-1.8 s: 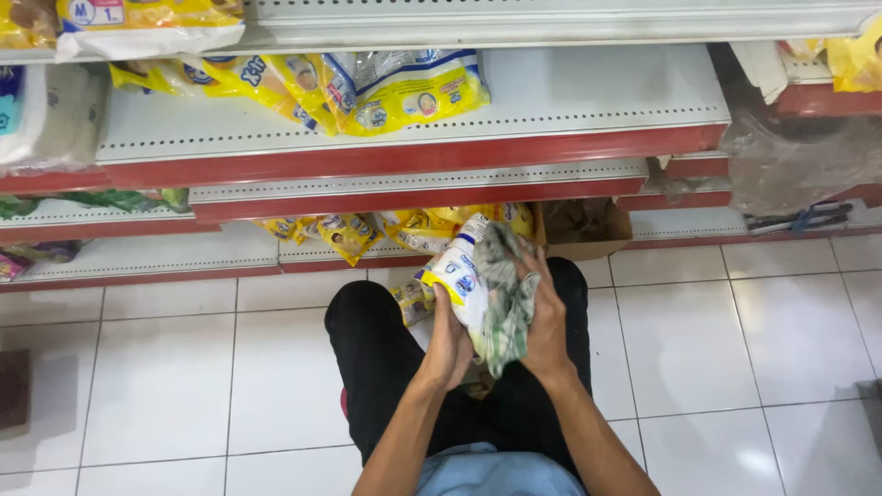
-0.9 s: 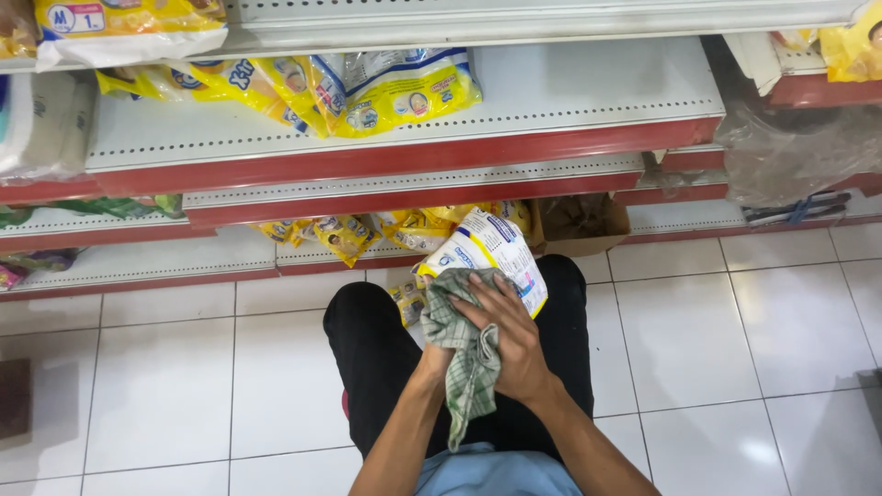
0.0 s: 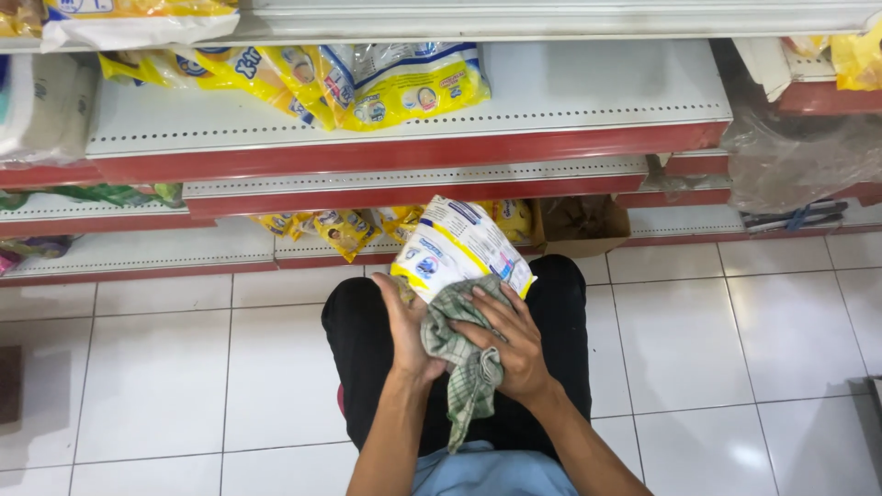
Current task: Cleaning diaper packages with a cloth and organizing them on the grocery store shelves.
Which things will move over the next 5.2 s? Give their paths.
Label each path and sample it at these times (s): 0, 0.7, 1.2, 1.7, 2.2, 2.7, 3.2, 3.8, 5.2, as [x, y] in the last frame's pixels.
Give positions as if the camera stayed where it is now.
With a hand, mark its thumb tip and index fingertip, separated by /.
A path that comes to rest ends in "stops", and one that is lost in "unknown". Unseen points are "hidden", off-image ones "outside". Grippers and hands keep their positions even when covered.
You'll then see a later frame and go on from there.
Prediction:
yellow, white and blue diaper package: [463, 262] [468, 278] [468, 283] [462, 263] [454, 273] [457, 282] [469, 284] [468, 280] [470, 268]
green checkered cloth: [466, 344] [533, 275] [572, 290] [484, 318] [492, 294] [534, 286] [569, 286] [490, 297] [457, 346]
left hand: [375, 280]/[457, 264] [384, 285]/[467, 261] [402, 281]/[456, 273] [423, 284]/[477, 266] [411, 288]/[473, 268] [394, 300]/[465, 274] [408, 287]/[450, 270] [450, 291]/[479, 274] [392, 293]/[467, 279]
right hand: [455, 352]/[455, 323] [520, 271]/[526, 249] [539, 294]/[539, 274] [475, 323]/[476, 284] [484, 299]/[491, 264] [520, 283]/[520, 269] [538, 298]/[541, 272] [475, 315]/[497, 267] [444, 355]/[457, 308]

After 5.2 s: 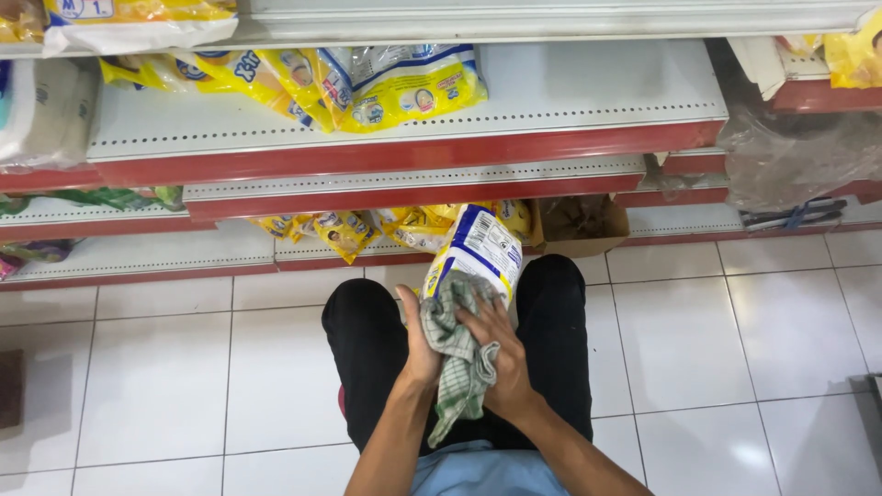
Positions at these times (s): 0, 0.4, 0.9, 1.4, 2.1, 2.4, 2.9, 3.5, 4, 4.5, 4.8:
yellow, white and blue diaper package: [474, 267] [467, 287] [487, 265] [467, 285] [466, 276] [498, 254] [465, 274] [468, 284] [475, 301] [487, 287] [483, 267]
green checkered cloth: [460, 344] [509, 274] [471, 317] [526, 292] [502, 307] [483, 313] [504, 305] [541, 288] [567, 285] [557, 280] [465, 346]
left hand: [396, 291]/[471, 279] [405, 309]/[478, 284] [413, 303]/[481, 290] [392, 302]/[476, 280] [402, 302]/[477, 276] [422, 304]/[485, 285] [401, 304]/[471, 270] [383, 304]/[463, 271] [403, 282]/[458, 270] [467, 298]/[491, 281] [427, 281]/[479, 280]
right hand: [447, 354]/[461, 306] [486, 290]/[512, 245] [453, 324]/[461, 279] [507, 283]/[512, 271] [490, 304]/[501, 274] [469, 324]/[480, 281] [492, 306]/[509, 271] [518, 289]/[525, 271] [525, 295]/[523, 272] [535, 274]/[533, 266] [460, 351]/[459, 316]

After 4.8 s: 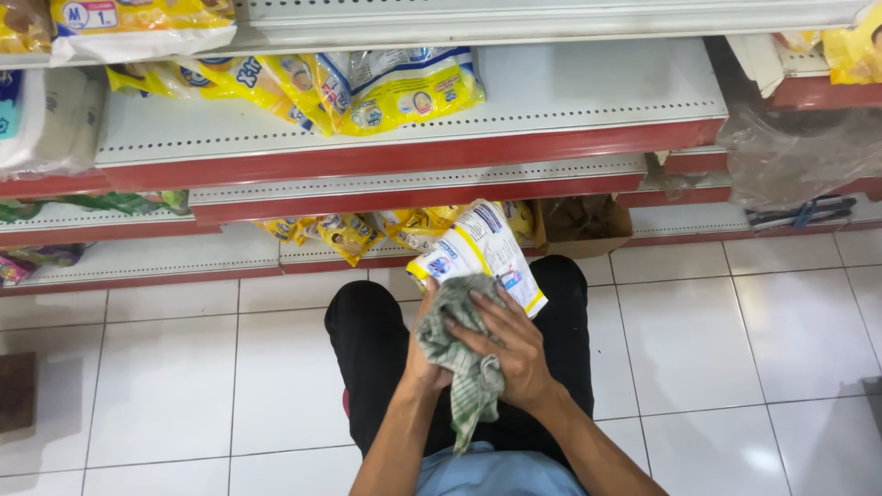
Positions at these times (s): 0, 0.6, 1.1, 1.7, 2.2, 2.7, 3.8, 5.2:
yellow, white and blue diaper package: [480, 269] [496, 270] [467, 277] [481, 305] [474, 280] [471, 297] stops
green checkered cloth: [463, 347] [465, 326] [461, 371] [495, 300] [480, 356] [507, 306] [551, 310] [562, 299]
left hand: [424, 284]/[477, 282] [407, 281]/[480, 273] [367, 267]/[450, 256] [401, 273]/[474, 271] [387, 260]/[463, 260] [385, 262]/[468, 258] [446, 299]/[479, 291] [393, 270]/[473, 267]
right hand: [458, 353]/[456, 318] [454, 342]/[456, 299] [472, 374]/[454, 372] [488, 304]/[484, 268] [483, 355]/[469, 354] [496, 330]/[496, 283] [539, 318]/[542, 291] [531, 318]/[530, 293]

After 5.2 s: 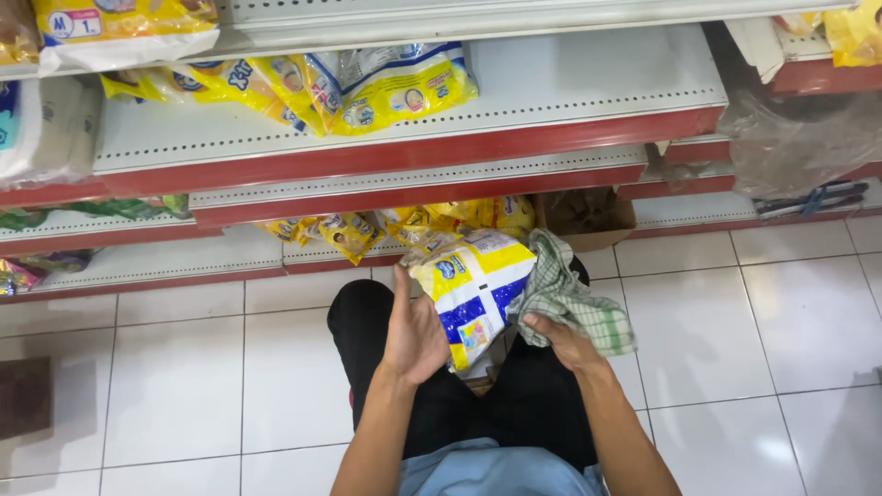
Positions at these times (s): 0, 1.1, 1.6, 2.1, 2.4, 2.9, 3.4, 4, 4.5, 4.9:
yellow, white and blue diaper package: [471, 292] [472, 285] [473, 279] [478, 316] [473, 311] [466, 294] [468, 305] [480, 307] [494, 315] [507, 288]
green checkered cloth: [566, 298] [481, 305] [463, 348] [513, 285] [518, 308] [554, 317] [558, 331] [564, 314] [485, 298] [466, 325]
left hand: [395, 269]/[476, 266] [432, 295]/[496, 291] [359, 272]/[453, 266] [404, 293]/[475, 291] [378, 282]/[467, 278] [349, 266]/[451, 252] [372, 261]/[450, 252] [442, 299]/[471, 291] [457, 299]/[494, 295] [451, 292]/[479, 289]
right hand: [535, 316]/[534, 292] [478, 319]/[470, 266] [476, 363]/[455, 364] [507, 305]/[509, 262] [508, 335]/[511, 295] [529, 324]/[537, 291] [520, 329]/[526, 297] [531, 304]/[535, 281] [480, 313]/[485, 254] [465, 352]/[460, 313]

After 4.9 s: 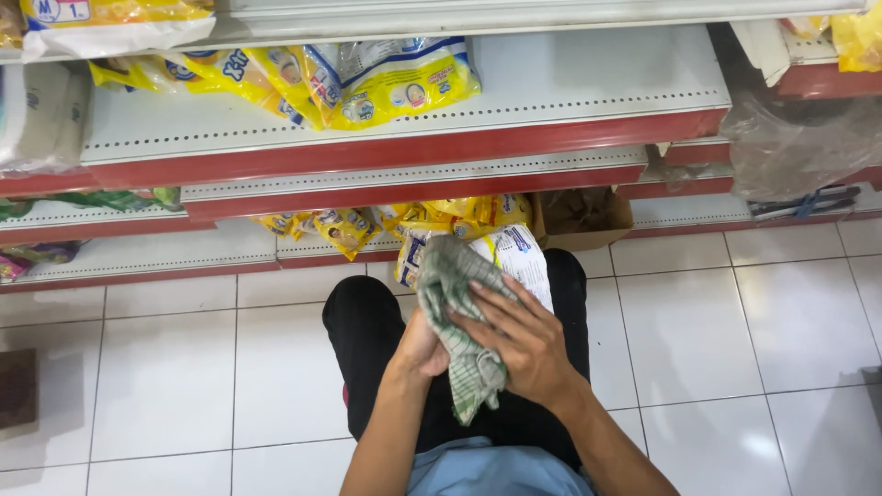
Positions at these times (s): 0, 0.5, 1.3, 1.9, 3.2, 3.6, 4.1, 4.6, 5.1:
yellow, white and blue diaper package: [503, 282] [492, 275] [464, 272] [480, 314] [497, 304] [491, 313] [487, 311] [472, 305] [470, 319]
green checkered cloth: [462, 320] [458, 339] [479, 334] [499, 286] [573, 289] [550, 271] [476, 313] [508, 274] [482, 301]
left hand: [446, 286]/[475, 283] [425, 259]/[478, 271] [390, 247]/[449, 239] [443, 280]/[483, 278] [451, 302]/[483, 295] [461, 293]/[490, 296] [434, 285]/[479, 279] [418, 295]/[483, 284] [425, 291]/[484, 289]
right hand: [461, 346]/[455, 308] [458, 365]/[448, 347] [489, 352]/[480, 331] [503, 307]/[498, 268] [553, 278]/[556, 257] [549, 275]/[558, 242] [478, 330]/[463, 281] [501, 287]/[505, 249] [472, 315]/[474, 275]

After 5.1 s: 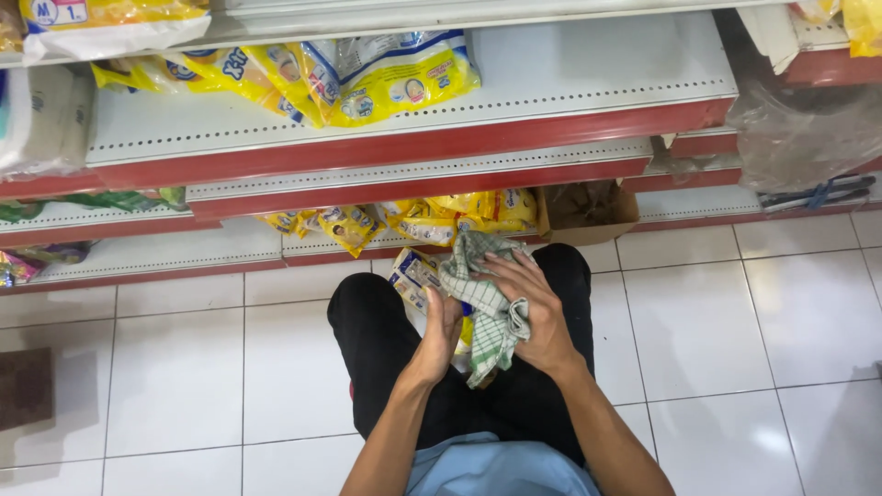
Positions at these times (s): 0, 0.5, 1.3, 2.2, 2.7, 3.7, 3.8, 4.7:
yellow, white and blue diaper package: [473, 317] [477, 306] [473, 285] [471, 294] [472, 305] [497, 330] stops
green checkered cloth: [485, 299] [501, 282] [489, 308] [520, 288] [561, 296] [533, 280] [480, 289] [477, 304]
left hand: [428, 288]/[487, 287] [429, 287]/[486, 287] [367, 276]/[470, 258] [433, 278]/[468, 268] [416, 270]/[457, 259] [456, 293]/[486, 286] [458, 293]/[479, 280] [459, 293]/[479, 284]
right hand: [476, 313]/[477, 273] [498, 282]/[497, 251] [475, 333]/[480, 297] [511, 287]/[526, 251] [546, 308]/[524, 287] [528, 287]/[544, 246] [476, 312]/[480, 263] [480, 321]/[475, 285]

